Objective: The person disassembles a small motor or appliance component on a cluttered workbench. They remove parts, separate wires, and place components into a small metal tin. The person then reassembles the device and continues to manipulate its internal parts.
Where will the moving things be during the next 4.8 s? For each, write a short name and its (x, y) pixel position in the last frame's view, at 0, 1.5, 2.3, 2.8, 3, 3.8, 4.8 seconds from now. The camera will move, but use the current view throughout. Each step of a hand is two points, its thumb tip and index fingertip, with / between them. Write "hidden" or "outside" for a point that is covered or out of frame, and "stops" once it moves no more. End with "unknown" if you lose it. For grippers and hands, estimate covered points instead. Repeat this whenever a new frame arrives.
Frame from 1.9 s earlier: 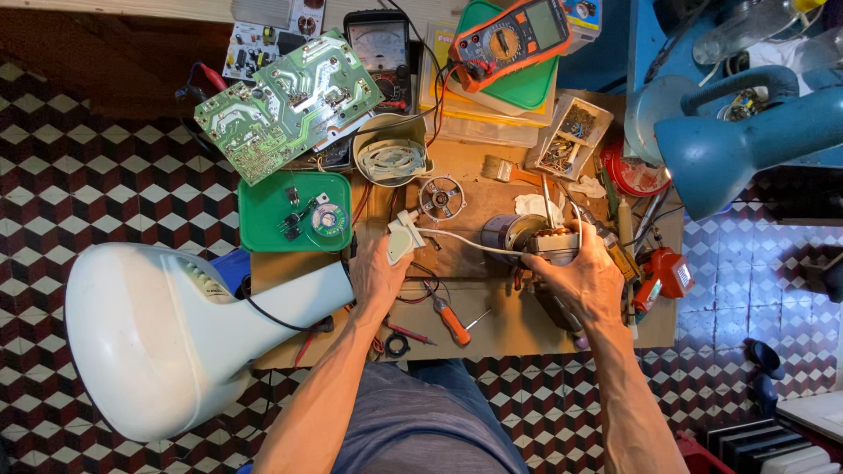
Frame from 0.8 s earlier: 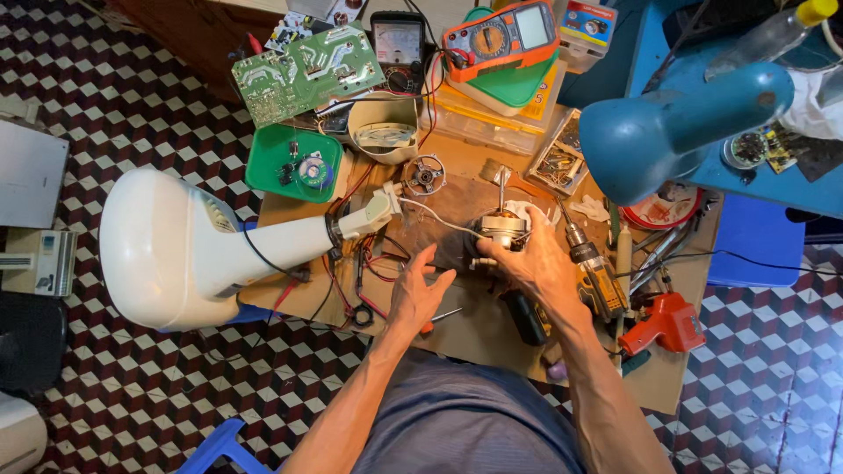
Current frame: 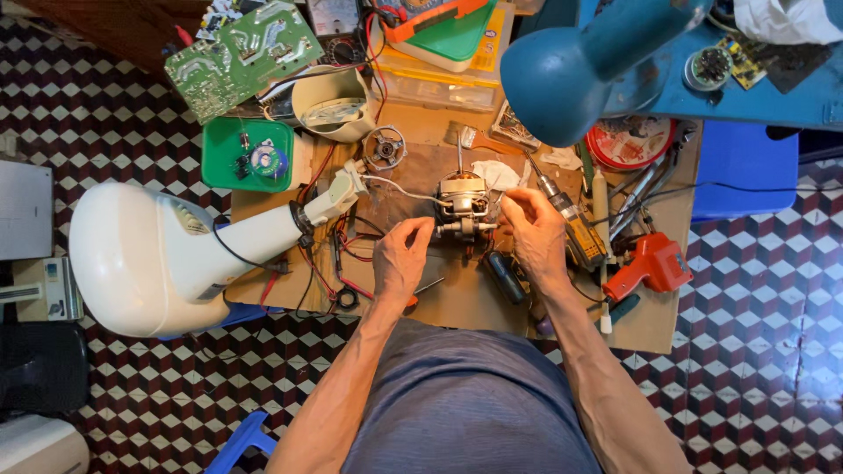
metal fan motor with shaft: (464, 204) (464, 197) (471, 200) (469, 195) (469, 190) (476, 189) (448, 201)
left hand: (429, 224)/(427, 220) (434, 212)/(427, 166) (494, 228)/(442, 182) (499, 224)/(444, 175) (495, 201)/(448, 179) (501, 186)/(448, 174) (434, 184)/(429, 182)
right hand: (505, 200)/(505, 193) (479, 228)/(475, 226) (505, 188)/(491, 183) (508, 194)/(495, 188) (511, 194)/(495, 188) (516, 201)/(501, 178) (487, 193)/(482, 164)

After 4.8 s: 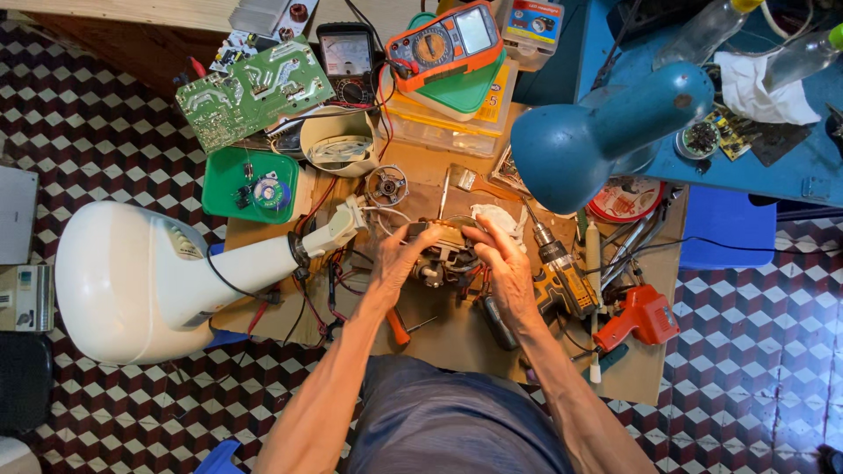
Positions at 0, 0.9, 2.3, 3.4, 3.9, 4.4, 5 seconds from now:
metal fan motor with shaft: (445, 250) (431, 265) (437, 267) (432, 266) (432, 266) (435, 265) (446, 256)
left hand: (433, 235)/(428, 228) (433, 237)/(422, 239) (439, 305)/(427, 233) (435, 295)/(429, 239) (437, 292)/(430, 237) (440, 289)/(431, 233) (405, 282)/(398, 257)
right hand: (483, 248)/(480, 219) (454, 243)/(441, 242) (461, 256)/(452, 243) (453, 257)/(448, 250) (453, 258)/(447, 250) (458, 256)/(449, 251) (478, 244)/(465, 241)

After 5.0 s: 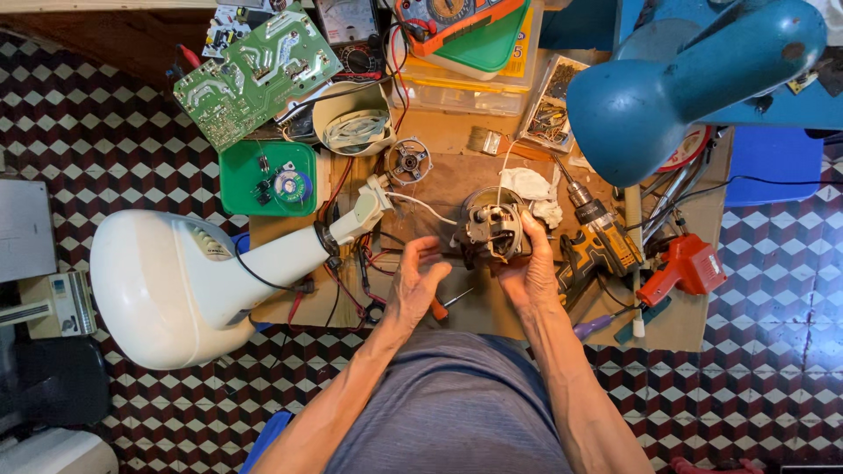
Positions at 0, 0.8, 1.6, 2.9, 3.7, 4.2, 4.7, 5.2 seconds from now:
metal fan motor with shaft: (493, 230) (496, 225) (498, 225) (484, 218) (504, 210) stops
small black capacitor with wires: hidden (473, 269) hidden (495, 276) (502, 280) (515, 278) (512, 278) (523, 282)
left hand: (450, 263)/(436, 234) (489, 279)/(477, 243) (481, 246)/(486, 242) (487, 246)/(491, 254) (486, 254)/(501, 256) (503, 253)/(510, 258) (503, 256)/(500, 255) (515, 258)/(512, 254)
right hand: (527, 214)/(510, 211) (529, 214)/(510, 210) (527, 216)/(508, 212) (510, 194)/(498, 216) (565, 304)/(548, 298) (592, 305)/(574, 302) (615, 269)/(597, 266) (548, 275)/(534, 262)

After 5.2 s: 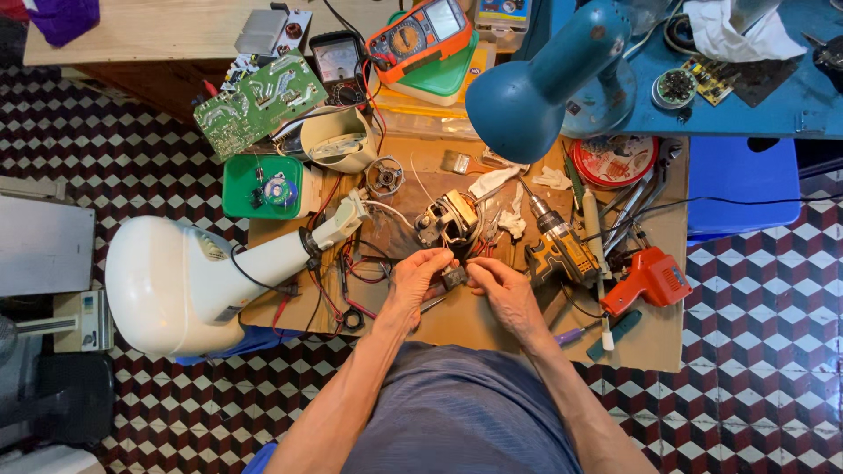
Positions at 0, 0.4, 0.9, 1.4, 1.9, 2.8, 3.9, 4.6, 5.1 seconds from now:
small black capacitor with wires: (454, 278) (452, 276) (457, 270) (460, 266) (451, 265) (447, 261) (459, 243) (461, 261) (465, 261)
left hand: (445, 254)/(448, 254) (445, 253)/(448, 253) (431, 252)/(445, 253) (446, 266)/(450, 253) (440, 267)/(438, 253) (438, 264)/(437, 251) (429, 246)/(433, 241) (441, 242)/(441, 237) (440, 250)/(420, 213)
right hand: (473, 268)/(468, 262) (465, 274)/(461, 267) (473, 264)/(466, 260) (473, 262)/(470, 252) (479, 239)/(474, 241) (475, 236)/(471, 239) (474, 245)/(471, 238) (443, 261)/(454, 247) (446, 262)/(453, 256)

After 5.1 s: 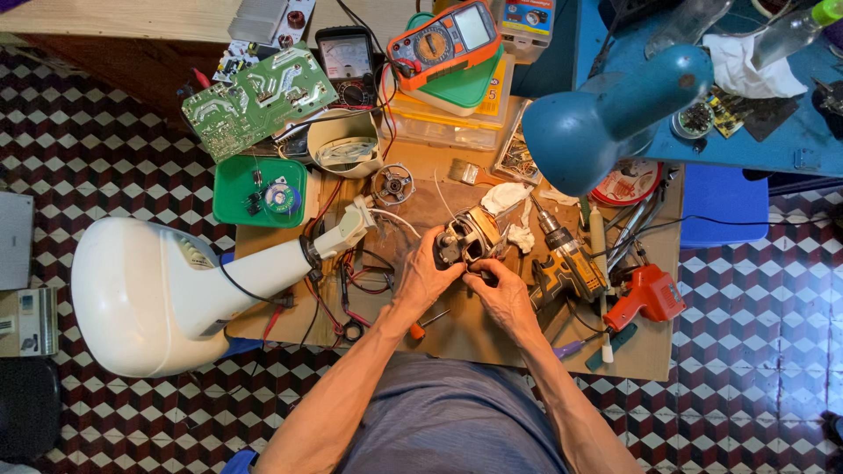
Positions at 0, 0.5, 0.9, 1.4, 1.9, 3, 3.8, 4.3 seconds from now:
metal fan motor with shaft: (469, 237) (456, 241) (454, 240) (438, 253) (430, 291) (422, 297) stops
left hand: (462, 265)/(441, 225) (453, 265)/(434, 229) (440, 259)/(429, 229) (416, 272)/(420, 236) (402, 300)/(423, 267) (401, 276)/(411, 281) (397, 276)/(409, 285) (394, 275)/(404, 281)
right hand: (468, 278)/(472, 271) (490, 268)/(490, 265) (508, 239)/(487, 216) (472, 283)/(464, 211) (443, 309)/(448, 275) (418, 323)/(442, 275) stops

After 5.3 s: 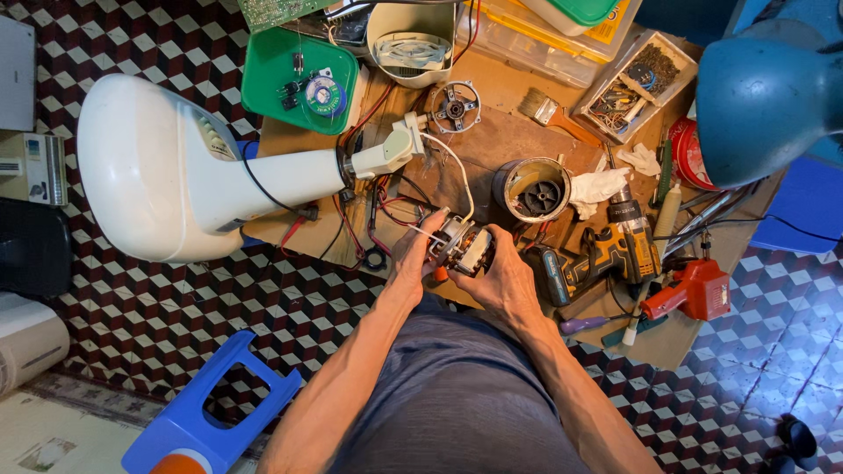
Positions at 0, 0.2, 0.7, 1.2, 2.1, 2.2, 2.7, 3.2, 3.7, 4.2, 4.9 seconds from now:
metal fan motor with shaft: (462, 246) (464, 246) (466, 245) (477, 235) (476, 234) (476, 235) (479, 234) (478, 228) (481, 228) stops
left hand: (436, 217)/(441, 222) (439, 217)/(442, 227) (442, 214)/(445, 234) (421, 240)/(436, 227) (436, 249)/(441, 225) (436, 243)/(439, 222) (438, 241)/(453, 224) (450, 238)/(453, 229) (463, 246)/(458, 230) (463, 249)/(465, 234) (471, 253)/(472, 242)
right hand: (451, 275)/(490, 226) (453, 274)/(491, 226) (456, 274)/(498, 226) (484, 257)/(494, 230) (494, 247)/(495, 243) (496, 244)/(495, 242) (492, 239)/(495, 241) (491, 240)/(495, 239) (489, 243)/(495, 237) (487, 248)/(492, 225) (500, 244)/(495, 224)

